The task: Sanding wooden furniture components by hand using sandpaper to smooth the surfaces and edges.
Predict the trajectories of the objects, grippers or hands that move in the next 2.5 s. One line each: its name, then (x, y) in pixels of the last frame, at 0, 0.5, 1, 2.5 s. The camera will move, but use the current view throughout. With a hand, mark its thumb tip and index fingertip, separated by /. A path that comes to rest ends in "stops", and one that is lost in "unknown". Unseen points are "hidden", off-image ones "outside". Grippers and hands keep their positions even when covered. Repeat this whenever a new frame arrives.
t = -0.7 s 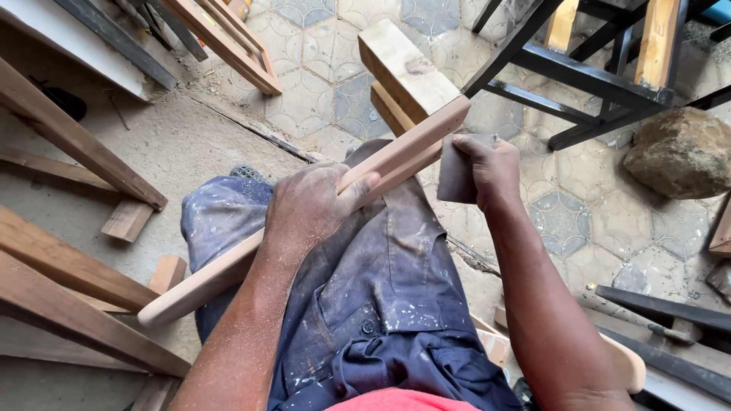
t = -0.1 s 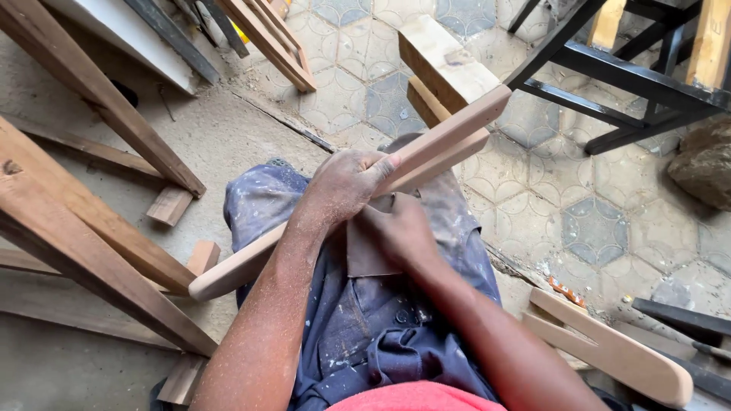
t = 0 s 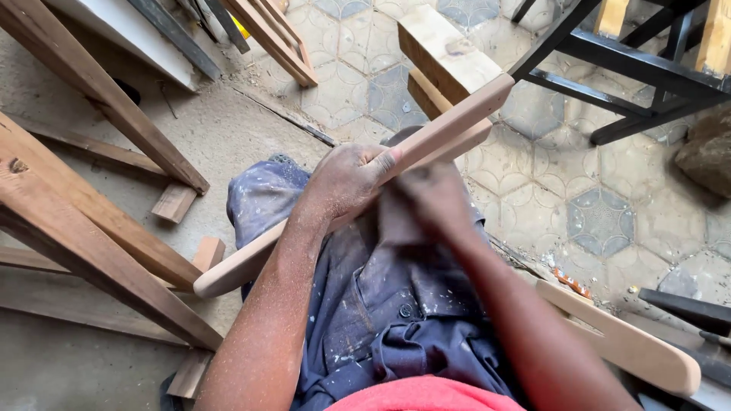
long slotted wooden piece: (368, 183) (369, 181) (364, 186) (336, 185)
grey sandpaper sheet: (402, 213) (399, 213) (476, 160) (528, 95)
left hand: (396, 152)/(398, 172) (393, 148)/(395, 164) (392, 159)/(398, 164) (353, 149)/(349, 171)
right hand: (390, 178)/(398, 180) (387, 183)/(396, 190) (477, 131)/(492, 144) (528, 115)/(526, 87)

